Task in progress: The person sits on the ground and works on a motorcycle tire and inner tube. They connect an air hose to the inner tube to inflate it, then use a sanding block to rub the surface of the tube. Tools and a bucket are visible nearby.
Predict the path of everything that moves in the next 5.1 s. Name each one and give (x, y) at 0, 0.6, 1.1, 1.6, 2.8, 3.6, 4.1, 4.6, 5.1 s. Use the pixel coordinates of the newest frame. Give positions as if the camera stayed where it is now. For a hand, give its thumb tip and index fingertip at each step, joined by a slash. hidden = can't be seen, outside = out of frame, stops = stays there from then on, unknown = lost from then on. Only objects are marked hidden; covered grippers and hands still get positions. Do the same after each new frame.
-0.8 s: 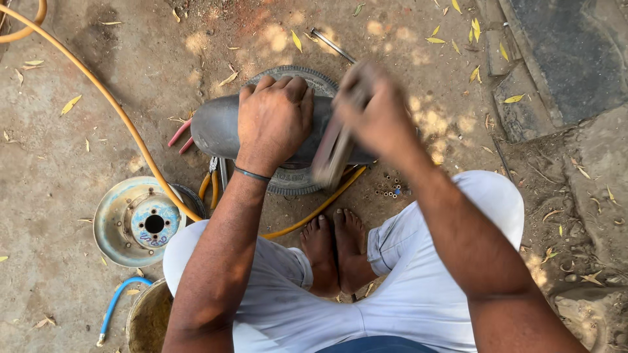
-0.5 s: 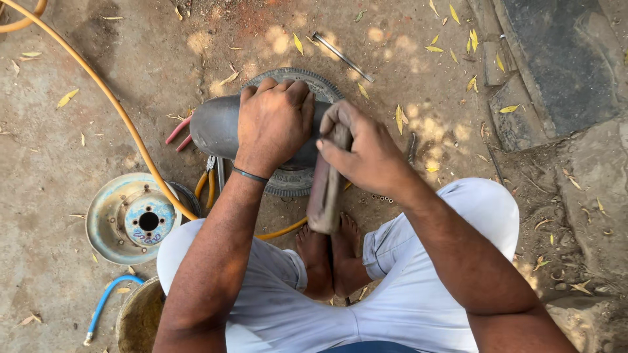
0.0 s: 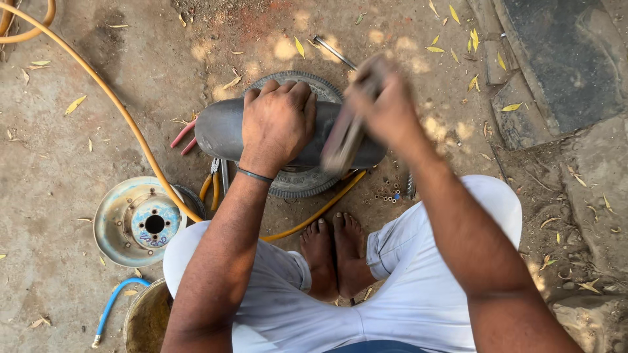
wooden sanding block: (351, 118) (363, 141) (335, 159) (367, 104) (354, 118) (355, 118) (371, 89) (348, 121) (328, 144)
left hand: (312, 99)/(302, 105) (310, 96)/(300, 103) (307, 93)/(299, 101) (310, 92)/(299, 99) (308, 92)/(300, 97) (309, 91)/(301, 97) (310, 95)/(299, 92) (308, 89)/(300, 91) (311, 85)/(302, 89)
right hand: (353, 98)/(359, 89) (358, 111)/(363, 100) (343, 127)/(348, 114) (364, 82)/(371, 75) (354, 92)/(364, 87) (356, 93)/(364, 87) (375, 52)/(376, 58) (355, 78)/(358, 75) (337, 99)/(342, 88)

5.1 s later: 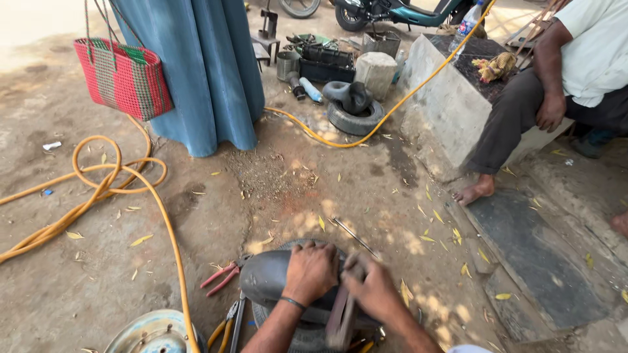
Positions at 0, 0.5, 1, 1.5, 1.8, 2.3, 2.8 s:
wooden sanding block: (344, 307) (374, 266) (371, 296) (348, 327) (373, 296) (347, 327) (371, 279)
left hand: (337, 257)/(329, 259) (336, 257)/(329, 259) (335, 266)/(328, 270) stops
right hand: (354, 269)/(359, 263) (373, 242)/(379, 237) (370, 274)/(373, 272) (357, 287)/(362, 281) (373, 271)/(377, 268) (359, 282)/(363, 278) (376, 259)/(380, 258)

